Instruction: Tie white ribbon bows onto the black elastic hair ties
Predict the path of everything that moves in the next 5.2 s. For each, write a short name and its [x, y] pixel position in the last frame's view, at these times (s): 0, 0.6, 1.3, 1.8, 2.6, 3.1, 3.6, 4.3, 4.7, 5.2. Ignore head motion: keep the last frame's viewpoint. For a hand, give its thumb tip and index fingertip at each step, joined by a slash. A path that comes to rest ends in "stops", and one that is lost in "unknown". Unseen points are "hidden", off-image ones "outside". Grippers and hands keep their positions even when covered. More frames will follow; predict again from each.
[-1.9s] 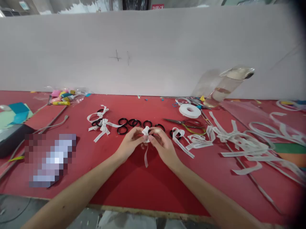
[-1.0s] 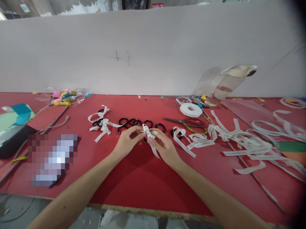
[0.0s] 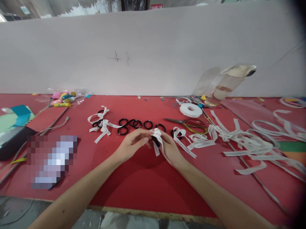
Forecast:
black hair tie with white ribbon bow: [156, 136] [146, 134] [143, 132] [143, 131] [147, 134] [152, 136] [150, 136] [147, 132] stops
left hand: [148, 137]/[152, 135] [143, 138]/[144, 134] [141, 130]/[140, 130] [140, 129]/[139, 130] [142, 134]/[145, 132] [149, 140]/[149, 135] [148, 139]/[149, 135] [145, 134]/[146, 131] stops
right hand: [153, 135]/[149, 136] [158, 132]/[150, 130] [152, 134]/[150, 141] [152, 134]/[150, 141] [152, 135]/[150, 138] [153, 134]/[153, 132] [152, 136]/[154, 135] [159, 132]/[165, 124] [142, 147]/[144, 149] [146, 152]/[147, 156]

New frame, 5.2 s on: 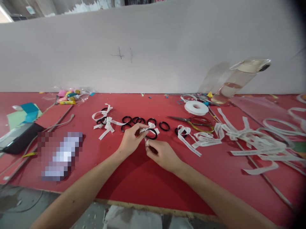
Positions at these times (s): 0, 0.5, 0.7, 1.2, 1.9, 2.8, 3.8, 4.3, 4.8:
left hand: [148, 131]/[148, 129] [147, 130]/[146, 129] [146, 129]/[148, 129] [151, 133]/[145, 132] [148, 130]/[144, 131] [148, 131]/[150, 128] [150, 135]/[150, 137] [152, 137]/[149, 139] [153, 141]/[153, 142]
right hand: [149, 149]/[150, 153] [149, 151]/[151, 154] [151, 146]/[154, 150] [156, 139]/[156, 142] [155, 137]/[156, 141] [155, 136]/[155, 136] [154, 133]/[157, 134] [156, 131]/[154, 129] [156, 131]/[152, 125]

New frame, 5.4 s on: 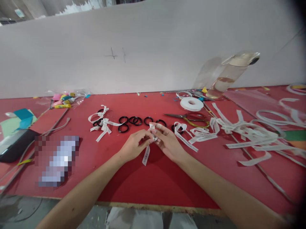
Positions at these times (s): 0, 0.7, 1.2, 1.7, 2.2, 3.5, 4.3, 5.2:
black hair tie with white ribbon bow: [153, 132] [153, 132] [154, 132] [153, 131] [146, 135] [149, 131] [147, 123] [147, 125]
left hand: [153, 140]/[153, 142] [154, 137]/[151, 141] [154, 137]/[150, 141] [152, 133]/[148, 138] [142, 128]/[143, 133] [150, 125]/[146, 130] [148, 124]/[148, 124] [150, 125]/[146, 129]
right hand: [152, 130]/[150, 124] [151, 128]/[151, 125] [152, 128]/[151, 125] [154, 127]/[151, 124] [147, 135]/[145, 127] [155, 123]/[152, 129] [150, 121]/[148, 122] [151, 121]/[150, 125]

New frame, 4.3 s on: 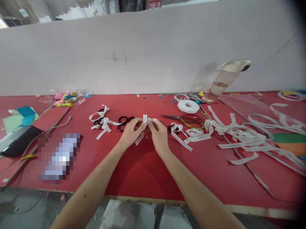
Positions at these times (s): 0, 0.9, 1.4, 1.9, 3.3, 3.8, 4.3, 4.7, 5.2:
right hand: [148, 120]/[146, 121] [149, 121]/[148, 125] [153, 119]/[150, 124] [155, 118]/[152, 122] [146, 123]/[150, 122] stops

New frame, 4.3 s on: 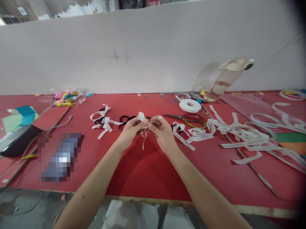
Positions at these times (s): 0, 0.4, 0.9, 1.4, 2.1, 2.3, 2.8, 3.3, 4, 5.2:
black hair tie with white ribbon bow: [143, 121] [144, 121] [144, 122] [144, 121] [150, 130] stops
left hand: [149, 121]/[148, 123] [149, 120]/[148, 122] [149, 121]/[150, 122] [146, 117]/[150, 120] [151, 123]/[150, 128] stops
right hand: [148, 125]/[152, 121] [151, 124]/[154, 122] [150, 124]/[154, 124] [148, 123]/[149, 128] [155, 121]/[151, 123] [155, 122]/[150, 124] [154, 120]/[150, 125] stops

